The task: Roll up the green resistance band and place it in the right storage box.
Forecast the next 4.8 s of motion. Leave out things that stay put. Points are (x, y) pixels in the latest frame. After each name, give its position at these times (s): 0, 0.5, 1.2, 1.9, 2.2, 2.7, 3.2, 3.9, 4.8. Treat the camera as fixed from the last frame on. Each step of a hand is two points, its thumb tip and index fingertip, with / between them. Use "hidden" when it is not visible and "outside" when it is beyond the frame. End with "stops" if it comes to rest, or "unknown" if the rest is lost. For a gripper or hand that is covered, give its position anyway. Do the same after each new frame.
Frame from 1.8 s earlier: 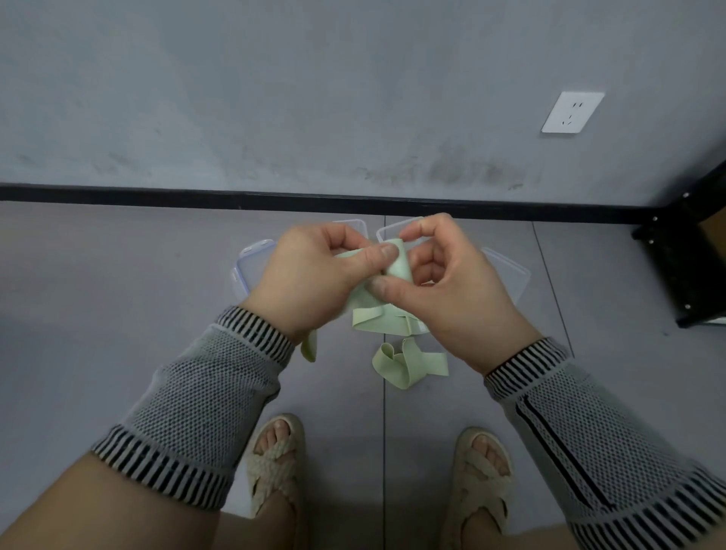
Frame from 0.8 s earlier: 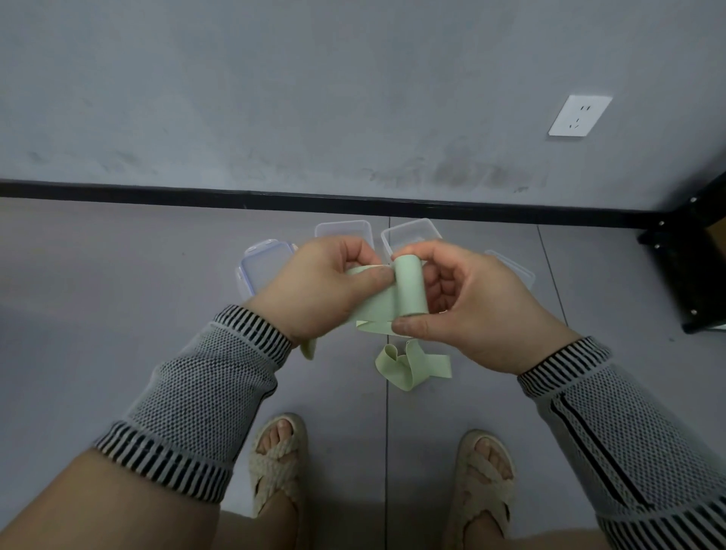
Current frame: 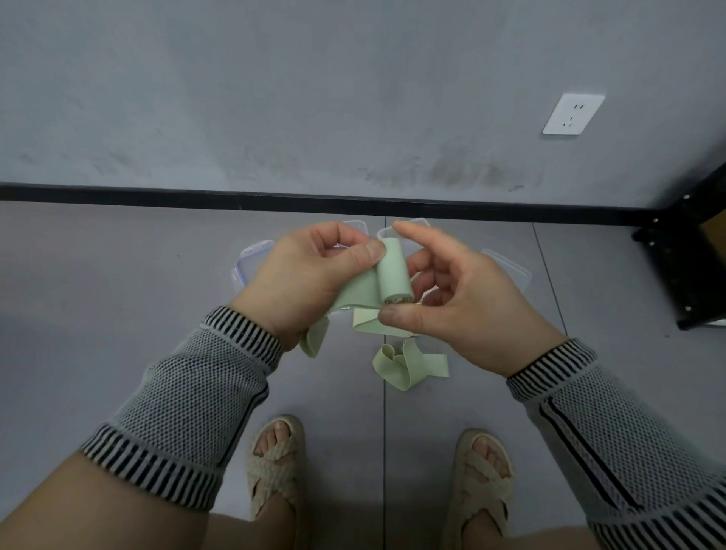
green resistance band: (383, 276) (391, 291) (396, 309) (387, 275) (389, 284) (389, 295) (392, 275) (395, 289) (402, 253)
left hand: (384, 249)/(380, 255) (407, 264)/(380, 274) (415, 283)/(388, 284) (389, 252)/(381, 263) (394, 248)/(385, 280) (393, 250)/(383, 277) (398, 252)/(393, 269) (390, 268)/(390, 271) (372, 255)/(369, 232)
right hand: (373, 320)/(386, 223) (380, 337)/(380, 272) (380, 353)/(385, 299) (375, 311)/(373, 250) (385, 323)/(379, 268) (379, 331)/(375, 267) (386, 314)/(380, 233) (383, 324)/(380, 269) (418, 263)/(415, 215)

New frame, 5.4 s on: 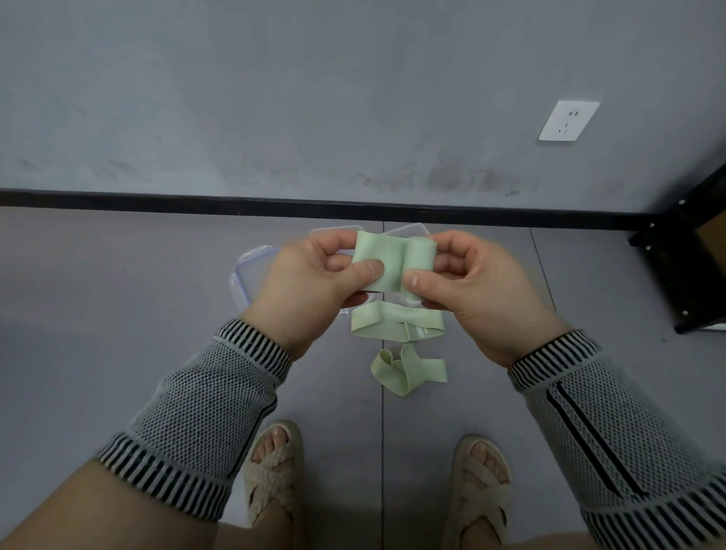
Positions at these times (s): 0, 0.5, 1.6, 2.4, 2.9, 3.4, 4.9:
green resistance band: (403, 263) (401, 267) (400, 284) (400, 284) (386, 268) (396, 265) (402, 262)
left hand: (378, 263)/(381, 246) (390, 273)/(391, 269) (374, 255)/(392, 268) (384, 283)/(394, 281) (384, 267)/(383, 271) (379, 246)/(384, 256) (388, 256)/(384, 264)
right hand: (402, 279)/(406, 253) (380, 289)/(409, 257) (378, 326)/(401, 272) (379, 321)/(397, 270) (368, 300)/(394, 217) (401, 281)/(395, 245) (411, 288)/(414, 234)

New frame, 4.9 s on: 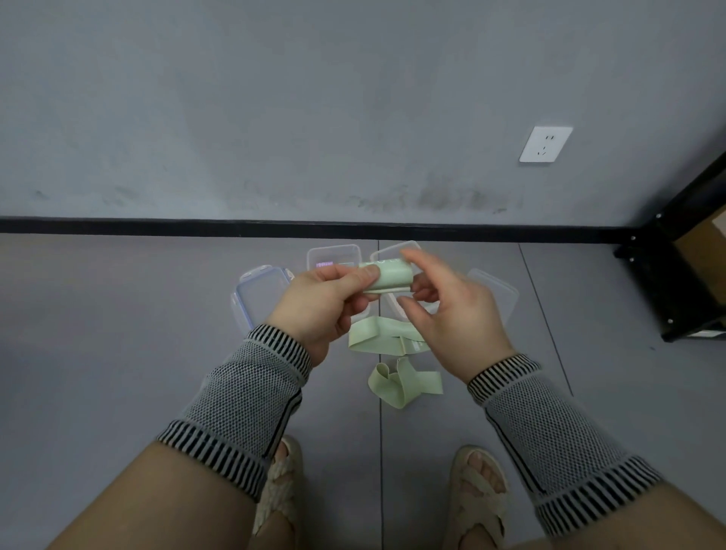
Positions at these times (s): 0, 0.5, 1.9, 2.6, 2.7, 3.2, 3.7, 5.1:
green resistance band: (389, 276) (408, 274) (405, 279) (395, 278) (396, 279) (404, 282) (402, 295) (396, 277)
green resistance band: (387, 337) (387, 337) (387, 337) (387, 337) (387, 337) (397, 342) (392, 342) (364, 348)
left hand: (376, 271)/(373, 278) (376, 265)/(379, 279) (389, 299)/(382, 271) (384, 294)/(382, 272) (386, 293)/(384, 272) (386, 330)/(382, 328) (395, 342)/(396, 340) (384, 297)/(382, 275)
right hand: (397, 299)/(398, 250) (421, 286)/(421, 258) (408, 284)/(412, 274) (400, 280)/(401, 271) (400, 282)/(401, 273) (408, 286)/(410, 278) (406, 298)/(410, 289) (400, 279)/(402, 271)

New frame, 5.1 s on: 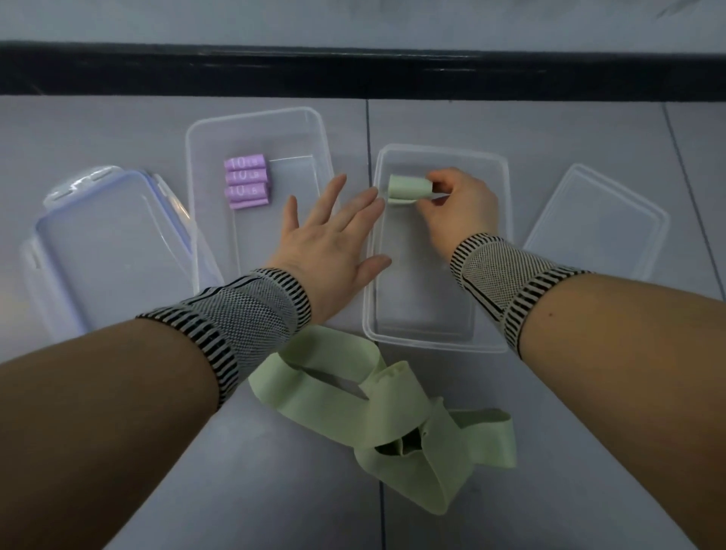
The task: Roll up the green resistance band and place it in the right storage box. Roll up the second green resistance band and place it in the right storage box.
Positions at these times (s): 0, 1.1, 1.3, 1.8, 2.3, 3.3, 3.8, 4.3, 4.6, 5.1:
left hand: (387, 251)/(379, 191) (379, 245)/(383, 190) (379, 245)/(384, 190) (379, 246)/(384, 191) (380, 245)/(382, 192) (379, 246)/(381, 193) (380, 246)/(382, 191) (381, 245)/(381, 190) (376, 337)/(378, 280) (318, 517)/(329, 449)
right hand: (420, 195)/(423, 176) (410, 197)/(423, 183) (416, 196)/(428, 184) (409, 198)/(422, 183) (418, 195)/(425, 176) (415, 199)/(421, 182) (415, 198)/(423, 179) (421, 203)/(435, 175) (446, 260)/(465, 224) (468, 446)/(472, 418)

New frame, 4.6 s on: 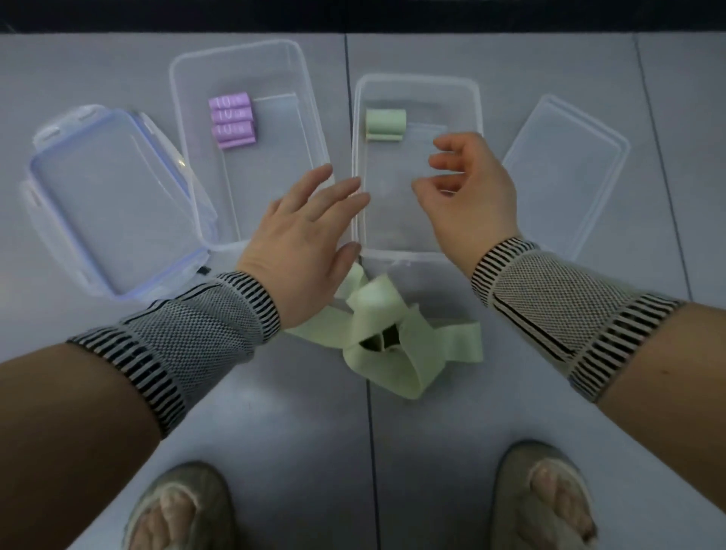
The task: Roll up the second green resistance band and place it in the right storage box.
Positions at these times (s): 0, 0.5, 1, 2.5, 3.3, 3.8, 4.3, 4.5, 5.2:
green resistance band: (413, 353) (413, 353) (400, 353) (460, 370) (422, 351) (411, 351) (404, 348) (408, 352) (419, 355)
green resistance band: (355, 312) (355, 312) (315, 300) (292, 312) stops
left hand: (356, 241)/(357, 197) (313, 396)/(320, 343) (329, 360)/(329, 317) (396, 365)/(402, 366) (310, 353)/(326, 349) (367, 355)/(331, 344) (287, 334)/(281, 317) (329, 364)/(324, 331) (409, 421)/(413, 359)
right hand: (417, 174)/(434, 140) (437, 334)/(442, 314) (431, 359)/(450, 327) (504, 308)/(495, 332) (507, 318)/(508, 330) (460, 352)/(460, 308) (444, 370)/(443, 331) (443, 382)/(438, 353) (505, 341)/(521, 318)

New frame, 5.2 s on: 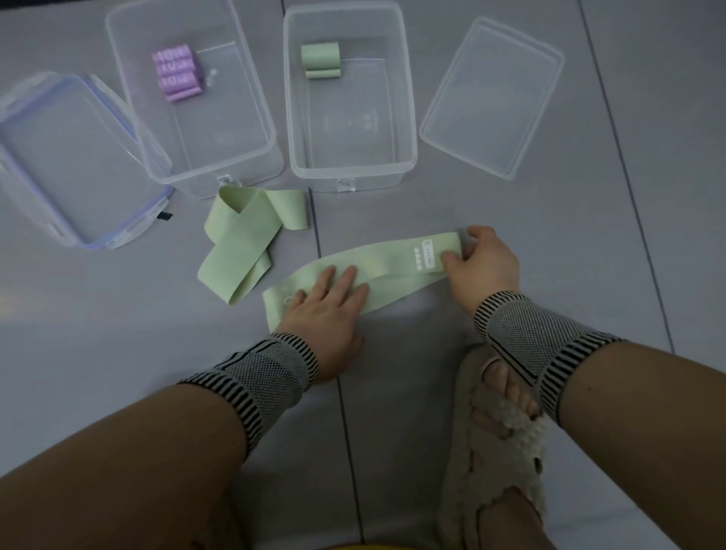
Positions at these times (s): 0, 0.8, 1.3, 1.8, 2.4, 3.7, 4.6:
green resistance band: (372, 272) (293, 237) hidden hidden hidden hidden hidden
left hand: (365, 330)/(366, 277) (289, 168)/(312, 193) unknown
right hand: (449, 250)/(465, 230) (325, 150)/(304, 117) unknown

